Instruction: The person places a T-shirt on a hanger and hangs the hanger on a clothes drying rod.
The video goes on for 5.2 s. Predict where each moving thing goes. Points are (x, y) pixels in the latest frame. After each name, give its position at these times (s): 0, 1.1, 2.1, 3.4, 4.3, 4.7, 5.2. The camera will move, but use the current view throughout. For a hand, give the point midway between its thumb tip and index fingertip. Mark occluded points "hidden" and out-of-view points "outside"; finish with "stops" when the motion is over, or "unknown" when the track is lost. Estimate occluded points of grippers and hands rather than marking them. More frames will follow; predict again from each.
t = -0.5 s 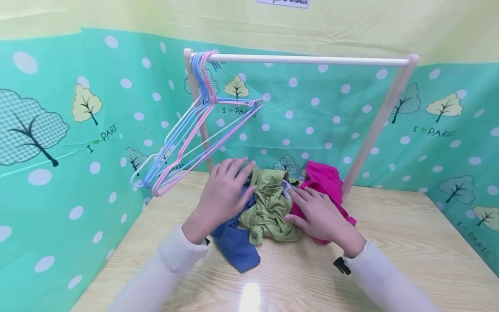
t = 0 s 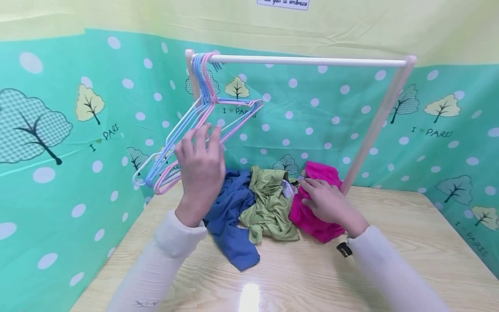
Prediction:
magenta T-shirt: (313, 217) (313, 209) (315, 206) (321, 201) stops
pink wire hanger: (209, 123) (207, 130) (223, 104) (264, 149) (278, 162) (282, 163) (277, 165)
left hand: (215, 133) (188, 136) (198, 132) (232, 166) (247, 177) (253, 179) (249, 181)
right hand: (298, 191) (311, 183) (315, 178) (333, 155) (334, 149) (328, 147) (327, 153)

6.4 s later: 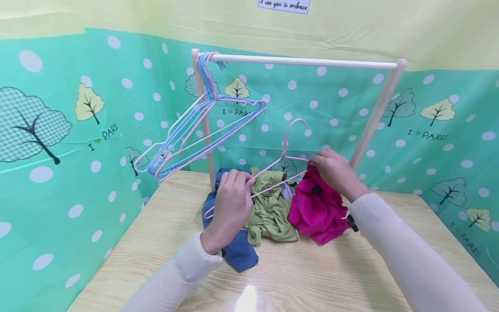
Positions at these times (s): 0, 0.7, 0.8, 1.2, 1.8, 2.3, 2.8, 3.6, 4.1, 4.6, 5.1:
magenta T-shirt: (318, 206) (315, 208) (315, 207) (315, 207) (310, 207) (311, 206) (308, 207) (309, 207) (312, 207) (318, 208) (316, 201)
left hand: (249, 181) (246, 183) (245, 183) (244, 182) (247, 182) (245, 183) (246, 180) (274, 185) (297, 195) (309, 205) (306, 210)
right hand: (308, 162) (301, 161) (303, 160) (304, 160) (289, 157) (293, 160) (285, 155) (287, 152) (289, 150) (289, 150) (292, 147)

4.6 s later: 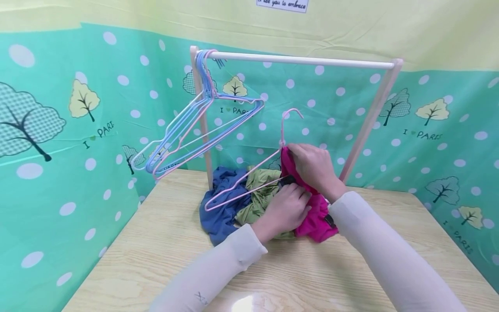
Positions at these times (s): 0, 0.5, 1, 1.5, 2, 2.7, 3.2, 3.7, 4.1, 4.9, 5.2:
magenta T-shirt: (316, 206) (314, 200) (313, 200) (307, 199) (302, 198) (298, 193) (299, 193) (300, 194) (300, 194) (306, 199) (305, 200)
pink wire hanger: (278, 160) (281, 158) (283, 157) (295, 149) (301, 147) (313, 143) (314, 143) (314, 142) (317, 142) stops
left hand: (307, 204) (304, 209) (299, 207) (288, 205) (274, 198) (264, 185) (265, 182) (266, 183) (268, 190) (278, 210) (279, 204)
right hand: (287, 149) (290, 146) (292, 144) (303, 140) (309, 141) (322, 145) (322, 142) (322, 141) (325, 141) (322, 136) (325, 139)

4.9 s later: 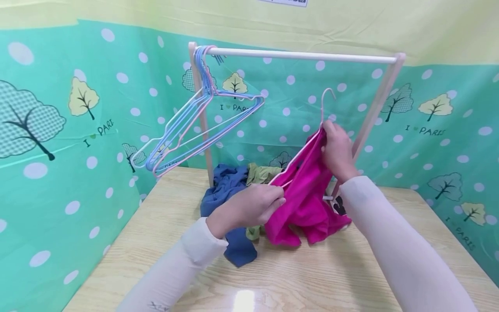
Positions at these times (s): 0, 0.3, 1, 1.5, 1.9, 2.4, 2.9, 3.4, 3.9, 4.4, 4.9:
magenta T-shirt: (306, 196) (306, 197) (308, 198) (300, 195) (298, 193) (297, 193) (295, 191) (287, 183) (275, 179) (274, 180) (275, 188)
left hand: (278, 208) (280, 201) (278, 209) (268, 192) (265, 179) (268, 179) (256, 174) (240, 184) (215, 162) (214, 154) (222, 161)

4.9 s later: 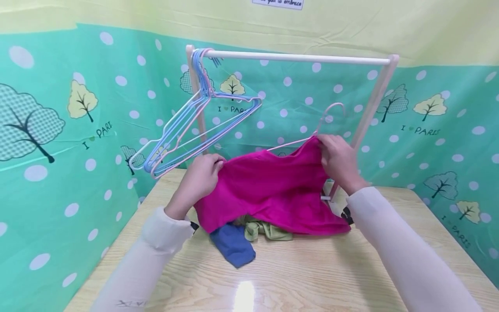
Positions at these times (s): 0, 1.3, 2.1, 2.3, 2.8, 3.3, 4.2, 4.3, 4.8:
pink wire hanger: (312, 139) (289, 145) (278, 143) (275, 142) (273, 141) (271, 139) (266, 134) (269, 135) (275, 139)
left hand: (220, 162) (242, 161) (228, 159) (226, 159) (224, 159) (220, 159) (219, 158) (221, 158) (223, 161)
right hand: (318, 139) (297, 144) (307, 150) (312, 154) (316, 156) (325, 157) (320, 162) (319, 156) (311, 148)

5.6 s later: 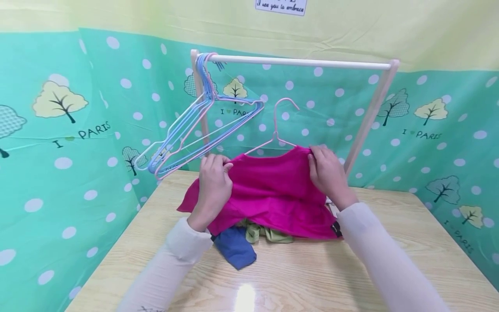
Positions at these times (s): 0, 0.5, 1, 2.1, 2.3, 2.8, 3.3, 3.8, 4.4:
magenta T-shirt: (270, 191) (270, 191) (270, 191) (267, 195) (266, 193) (276, 186) (298, 181) (316, 186) (331, 179)
pink wire hanger: (276, 142) (278, 142) (281, 143) (284, 143) (285, 137) (294, 121) (309, 104) (333, 91) (358, 95)
left hand: (227, 164) (230, 163) (234, 165) (240, 171) (239, 172) (230, 168) (209, 147) (188, 138) (176, 139)
right hand: (307, 151) (297, 149) (283, 144) (272, 144) (273, 140) (282, 125) (296, 109) (321, 98) (347, 102)

